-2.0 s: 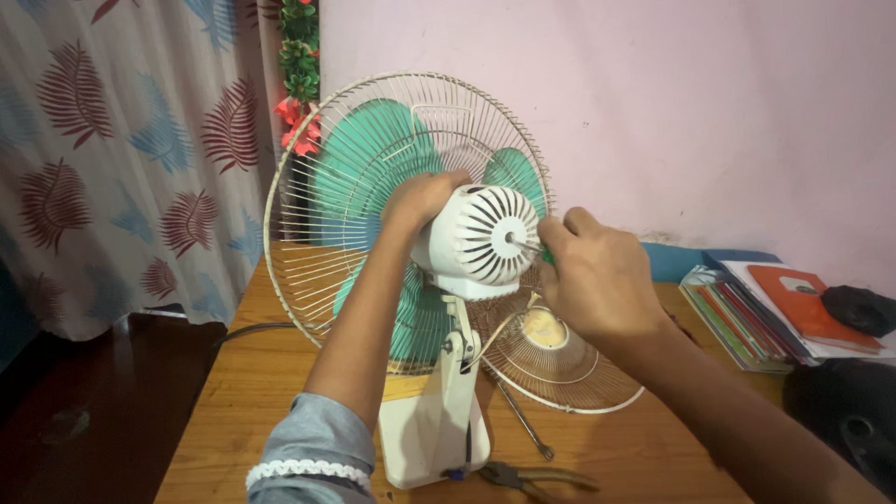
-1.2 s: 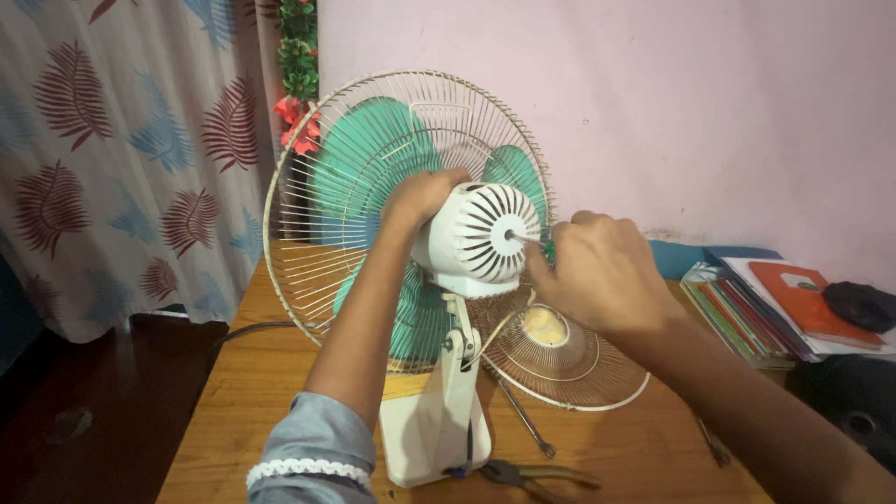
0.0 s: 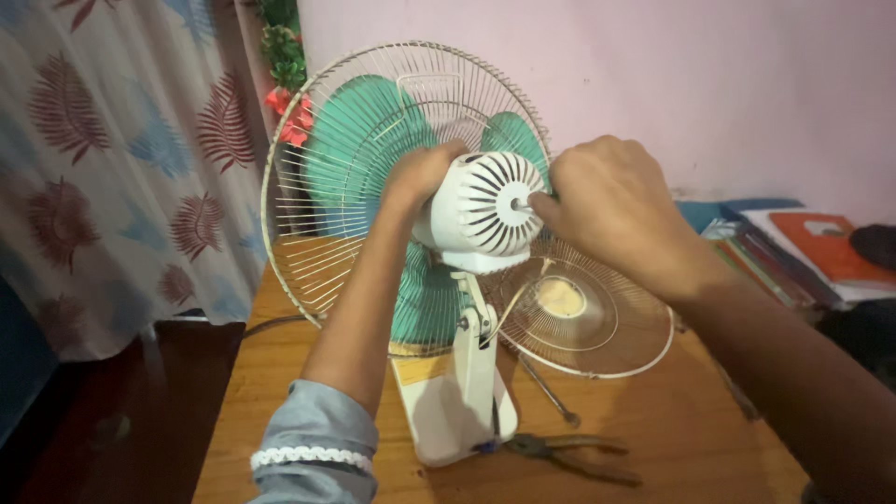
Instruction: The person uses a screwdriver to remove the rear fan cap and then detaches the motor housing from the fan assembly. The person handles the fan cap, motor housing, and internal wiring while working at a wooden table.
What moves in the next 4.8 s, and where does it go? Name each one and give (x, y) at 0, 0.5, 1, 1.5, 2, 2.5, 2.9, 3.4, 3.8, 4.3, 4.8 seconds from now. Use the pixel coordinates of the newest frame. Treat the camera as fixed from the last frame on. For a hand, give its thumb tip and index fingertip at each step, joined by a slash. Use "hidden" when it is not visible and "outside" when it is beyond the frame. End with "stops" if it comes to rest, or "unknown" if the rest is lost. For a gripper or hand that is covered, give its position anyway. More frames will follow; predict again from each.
green-handled screwdriver: (538, 207) (571, 222) (532, 252) (600, 227) (593, 223) (575, 231) (561, 218) (552, 192) (574, 200) stops
left hand: (461, 154)/(470, 165) (462, 160)/(467, 162) (452, 174)/(455, 170) (449, 167)/(456, 171) (449, 166)/(456, 169) (447, 166)/(453, 168) (445, 157)/(434, 140) (523, 225)/(536, 188) (521, 244)/(524, 166) (520, 239)/(523, 167) (525, 237)/(523, 168)
right hand: (537, 209)/(578, 210) (554, 220)/(547, 189) (538, 244)/(538, 198) (583, 230)/(591, 226) (583, 231)/(590, 228) (558, 231)/(579, 225) (559, 208)/(572, 197) (550, 204)/(565, 168) (563, 202)/(576, 159) (560, 203)/(576, 180) (563, 201)/(580, 172)

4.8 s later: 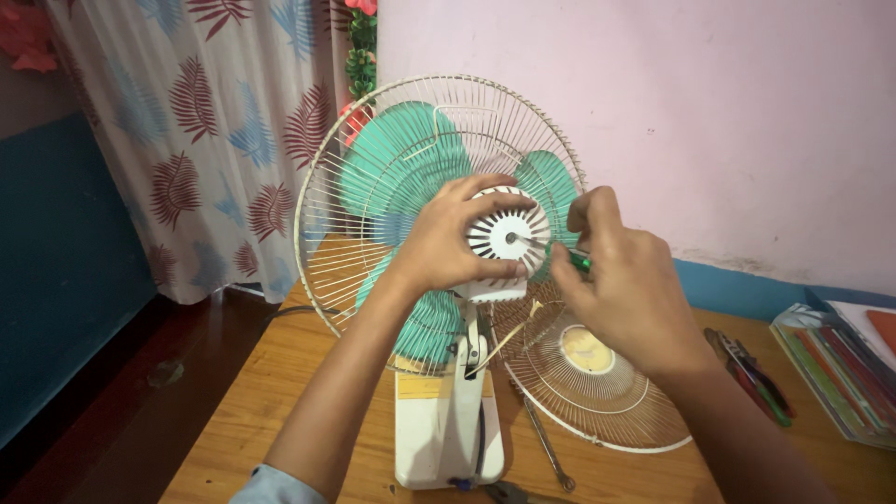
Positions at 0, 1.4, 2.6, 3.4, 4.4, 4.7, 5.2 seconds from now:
green-handled screwdriver: (566, 253) (542, 241) (568, 253) (568, 271) (570, 268) (567, 259) (575, 262)
left hand: (517, 276)/(528, 206) (521, 253)/(530, 238) (523, 298)/(524, 205) (522, 302)/(512, 185) (511, 291)/(511, 188) stops
right hand: (555, 248)/(578, 220) (549, 242)/(591, 263) (600, 256)/(611, 293) (550, 273)/(585, 298) (548, 262)/(578, 275) (543, 256)/(573, 267) (551, 262)/(584, 270)

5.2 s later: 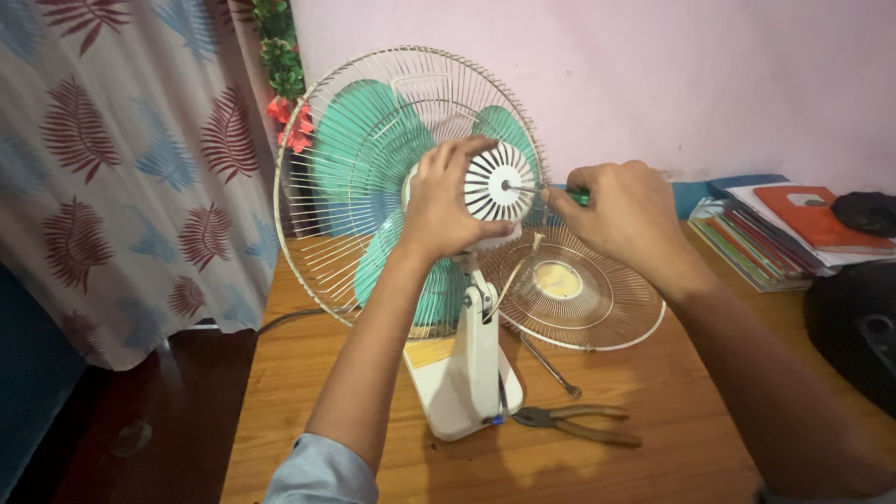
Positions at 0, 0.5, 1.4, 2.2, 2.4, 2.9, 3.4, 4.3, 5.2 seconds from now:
green-handled screwdriver: (563, 193) (552, 195) (546, 188) (534, 195) (545, 187) (541, 193) (536, 208) (525, 186) (539, 201)
left hand: (507, 233)/(492, 144) (502, 152)/(491, 137) (502, 148)/(512, 143) (500, 152)/(508, 147) (499, 153)/(508, 145) (500, 151)/(509, 146) (499, 155)/(511, 154) (502, 144)/(515, 147) (494, 148)/(508, 150)
right hand: (545, 198)/(570, 199) (534, 199)/(571, 219) (539, 197)/(570, 195) (542, 200)/(544, 193) (562, 197)/(547, 181) (545, 207)/(546, 195) (538, 228)/(553, 211) (571, 201)/(572, 195) (531, 222)/(535, 196)

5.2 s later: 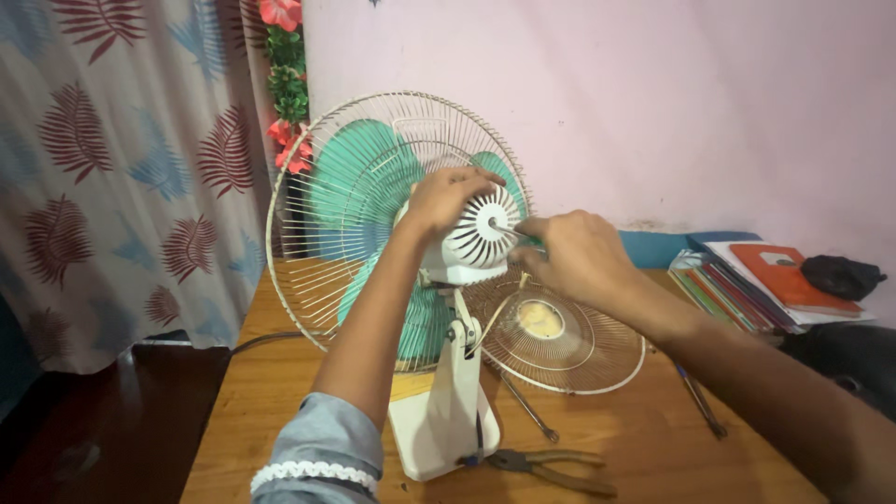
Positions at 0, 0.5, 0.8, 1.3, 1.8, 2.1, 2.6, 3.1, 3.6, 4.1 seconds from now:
green-handled screwdriver: (526, 238) (511, 232) (508, 238) (516, 230) (509, 231) (516, 218) (509, 223) (511, 226) (539, 234) (527, 205)
right hand: (518, 257)/(523, 233) (531, 259)/(536, 250) (515, 244)/(522, 226) (532, 243)/(527, 235) (529, 257)/(528, 246) (526, 227)/(521, 224) (538, 242)/(538, 231) (534, 225)/(523, 209) (520, 244)/(523, 226) (495, 223)/(505, 188)

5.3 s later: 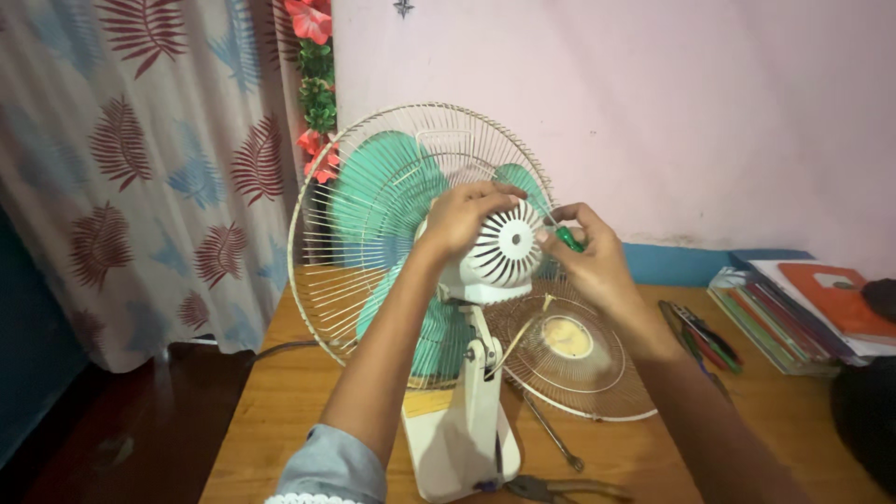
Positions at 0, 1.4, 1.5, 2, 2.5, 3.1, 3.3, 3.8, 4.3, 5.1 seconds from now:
green-handled screwdriver: (564, 235) (543, 251) (544, 255) (536, 242) (541, 238) (548, 251) (552, 254) (588, 243) (558, 251) (545, 239)
white table fan with green blades: (458, 258) (455, 257) (456, 258) (451, 255) (451, 256) (450, 256) (453, 256) (474, 252) (514, 247) (508, 246)
left hand: (508, 201)/(520, 201) (503, 202)/(516, 198) (503, 202)/(516, 199) (501, 200)/(513, 198) (506, 202)/(517, 200) (505, 203)/(519, 200) (507, 205)/(518, 200) (510, 227)/(502, 188) (530, 241)/(518, 197) (512, 238)/(478, 200)
right hand: (539, 235)/(546, 218) (548, 252)/(547, 259) (543, 255)/(542, 263) (532, 248)/(538, 242) (541, 249)/(542, 238) (539, 260)/(541, 254) (543, 264)/(542, 250) (584, 248)/(576, 246) (558, 253)/(547, 252) (540, 226)/(535, 234)

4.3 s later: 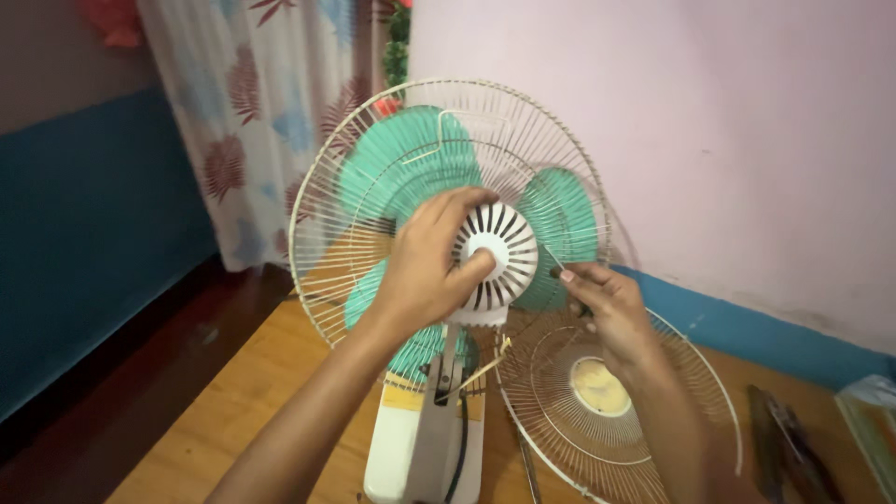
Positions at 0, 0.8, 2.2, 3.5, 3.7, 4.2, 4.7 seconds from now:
green-handled screwdriver: (568, 277) (552, 258) (529, 220) (535, 236) (518, 245) (509, 234) (545, 250)
white table fan with green blades: (465, 258) (472, 255) (461, 247) (455, 244) (455, 247) (448, 246) (456, 253)
left hand: (486, 256)/(489, 199) (467, 247)/(459, 193) (395, 232)/(410, 217) (405, 223)/(427, 233) (408, 220)/(425, 233) stops
right hand: (565, 279)/(557, 275) (550, 241)/(542, 249) (542, 230)/(521, 233) (489, 241)/(512, 220) (490, 241)/(509, 223) (483, 243)/(501, 233) (509, 244)/(515, 242)

